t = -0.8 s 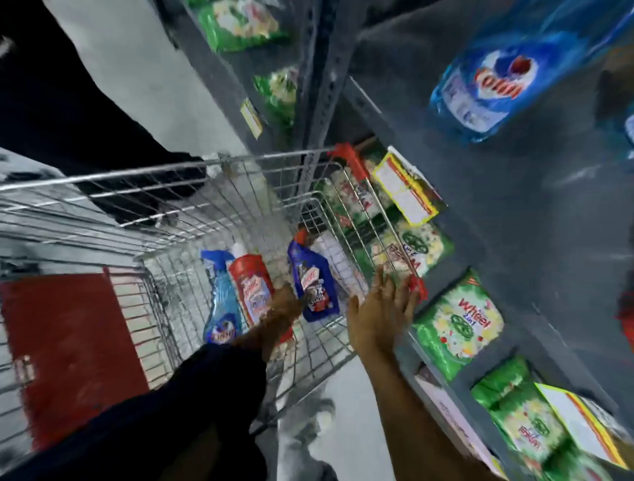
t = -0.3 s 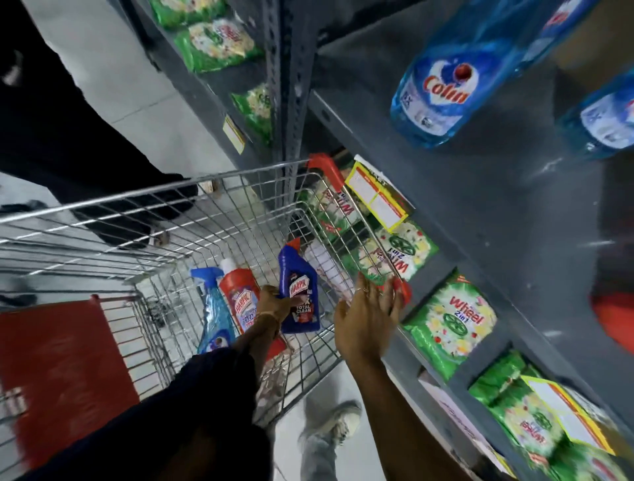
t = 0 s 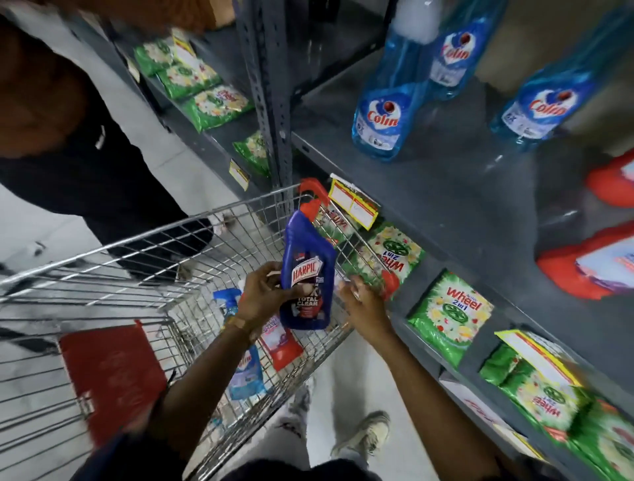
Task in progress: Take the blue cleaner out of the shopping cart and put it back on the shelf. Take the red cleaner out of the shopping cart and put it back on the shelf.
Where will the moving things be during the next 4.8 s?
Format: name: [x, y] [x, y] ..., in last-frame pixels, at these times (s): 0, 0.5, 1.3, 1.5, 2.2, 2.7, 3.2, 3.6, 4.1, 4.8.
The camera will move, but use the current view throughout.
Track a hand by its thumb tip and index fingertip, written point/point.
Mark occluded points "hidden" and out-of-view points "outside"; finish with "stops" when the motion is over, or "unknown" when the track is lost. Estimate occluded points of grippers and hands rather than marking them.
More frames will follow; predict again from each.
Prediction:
dark blue Harpic toilet cleaner bottle: [308, 270] [496, 388] outside outside outside stops
red Harpic bathroom cleaner bottle: [276, 337] [276, 337] [276, 337] [276, 337] [276, 337] [276, 337] [266, 320] [265, 298] [450, 367] outside
left hand: [309, 291]/[294, 272] [435, 370]/[441, 359] outside outside outside [261, 332]/[260, 333] [275, 325]/[271, 333] [271, 308]/[260, 305] [409, 370]/[425, 365] outside
right hand: [334, 280]/[337, 278] [515, 405]/[481, 377] outside outside outside [302, 307]/[306, 308] [308, 304]/[315, 307] [303, 304]/[301, 299] [477, 392]/[446, 368] outside

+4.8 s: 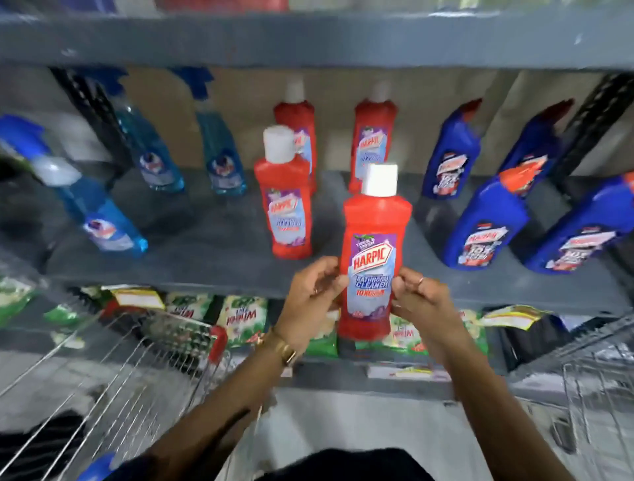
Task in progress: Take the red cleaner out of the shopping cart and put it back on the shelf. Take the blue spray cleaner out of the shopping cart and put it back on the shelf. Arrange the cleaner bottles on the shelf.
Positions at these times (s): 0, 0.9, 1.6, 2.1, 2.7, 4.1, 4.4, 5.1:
red Harpic bathroom cleaner bottle: [371, 260] [387, 205] [387, 205] [387, 205] [387, 205] [387, 205] [387, 205] [391, 201]
blue Colin spray bottle: [98, 469] [98, 469] [98, 469] outside outside [187, 191] [187, 193] [192, 197]
left hand: [351, 279]/[354, 269] [328, 276]/[322, 256] unknown
right hand: [389, 282]/[374, 276] [376, 286]/[370, 279] [134, 457]/[137, 452] [139, 453]/[141, 450] [99, 384]/[86, 401] [218, 222]/[219, 212] [272, 265]/[279, 268] [351, 240]/[389, 237]

